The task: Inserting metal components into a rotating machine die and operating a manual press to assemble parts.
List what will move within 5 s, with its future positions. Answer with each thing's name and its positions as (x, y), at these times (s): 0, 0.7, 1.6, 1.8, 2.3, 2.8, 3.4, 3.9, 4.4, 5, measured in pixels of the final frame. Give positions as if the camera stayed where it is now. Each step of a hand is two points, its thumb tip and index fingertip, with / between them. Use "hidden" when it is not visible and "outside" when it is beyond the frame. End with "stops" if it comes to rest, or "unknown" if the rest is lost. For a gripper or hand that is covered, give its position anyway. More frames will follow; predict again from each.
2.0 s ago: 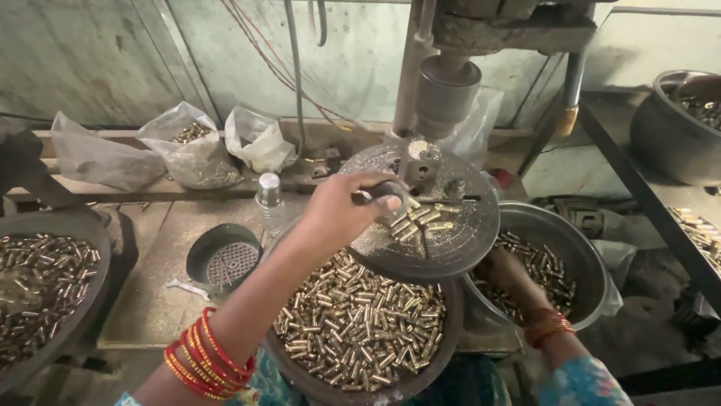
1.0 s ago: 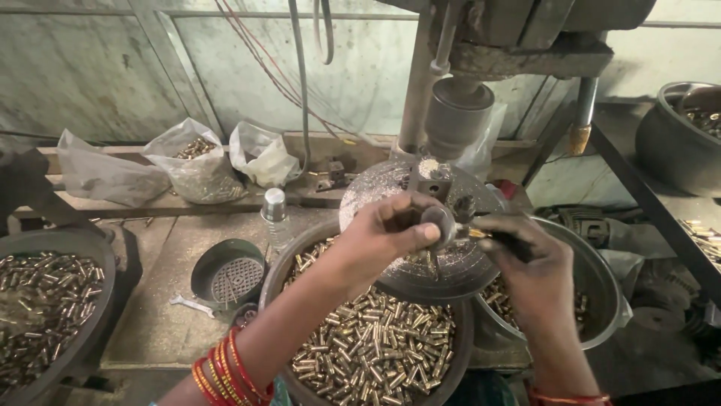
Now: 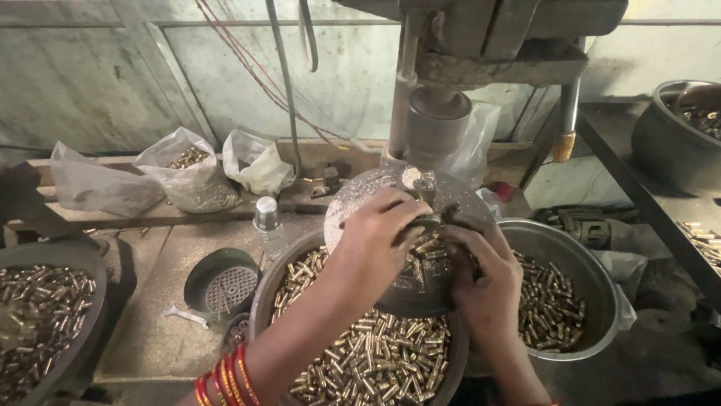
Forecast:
round dark metal die holder: (422, 223) (418, 226) (414, 214) (415, 215) (402, 226) (414, 236) (413, 213) (415, 208) (419, 216) (411, 211)
small brass pin: (429, 230) (417, 209) hidden hidden hidden hidden hidden hidden hidden hidden
small brass pin: hidden hidden hidden hidden (487, 220) (443, 226) (414, 196) (412, 193) (418, 202) hidden
left hand: (418, 228)/(424, 204) (412, 227)/(397, 166) (418, 223)/(421, 200) (420, 226)/(425, 203) (403, 237)/(416, 214) (416, 248)/(429, 223) (408, 222)/(413, 197) (404, 211)/(386, 151) (401, 216)/(390, 159) (416, 220)/(420, 198)
right hand: (456, 245)/(447, 224) (529, 78)/(534, 60) (472, 256)/(466, 259) (471, 261)/(470, 255) (504, 222)/(505, 211) (458, 223)/(453, 220) (455, 218)/(454, 204) (526, 104)/(560, 58) (519, 87)/(526, 76) (468, 249)/(460, 248)

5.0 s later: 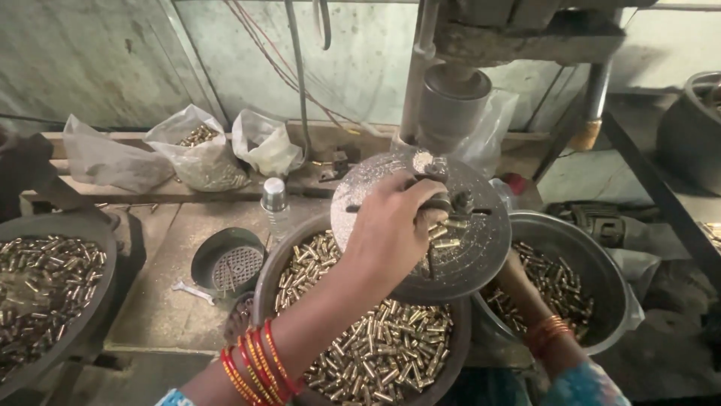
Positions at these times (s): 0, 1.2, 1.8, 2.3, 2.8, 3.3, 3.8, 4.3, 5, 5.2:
round dark metal die holder: (434, 204) (438, 224) (434, 201) (435, 198) (436, 205) (438, 200) (437, 201) (412, 211) (425, 202) (430, 194)
small brass pin: hidden (462, 236) (446, 208) (433, 183) (436, 190) hidden hidden hidden hidden hidden
small brass pin: hidden hidden hidden hidden hidden hidden hidden (501, 212) (428, 180) (432, 177)
left hand: (439, 214)/(444, 191) (434, 232)/(453, 210) (432, 208)/(439, 185) (418, 200)/(406, 136) (418, 205)/(410, 149) (438, 208)/(445, 182) (445, 214)/(448, 192) (413, 220)/(427, 200) (417, 213)/(426, 188) (425, 207)/(431, 183)
right hand: (483, 245)/(475, 244) (469, 230)/(467, 216) (474, 221)/(467, 203) (563, 80)/(601, 38) (554, 50)/(557, 37) (491, 239)/(489, 228) (491, 239)/(484, 239) (518, 214)/(520, 204) (467, 207)/(466, 187) (467, 213)/(462, 195)

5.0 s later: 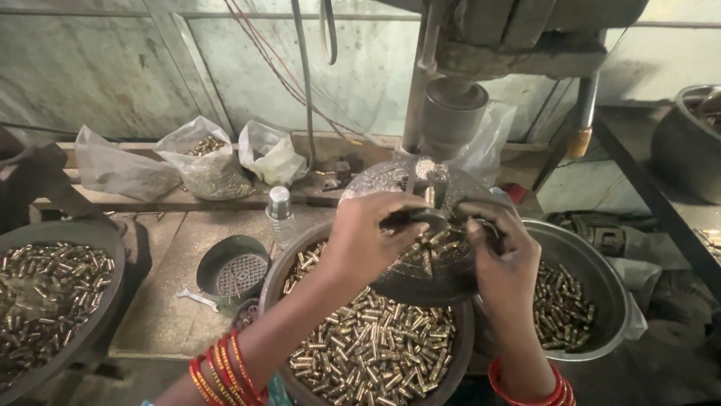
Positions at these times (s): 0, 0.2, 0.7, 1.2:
left hand: (418, 229)/(427, 205) (426, 224)/(431, 200) (426, 219)/(409, 153) (426, 216)/(404, 159)
right hand: (467, 224)/(465, 204) (468, 229)/(463, 211) (547, 88)/(588, 52) (547, 67)/(553, 46)

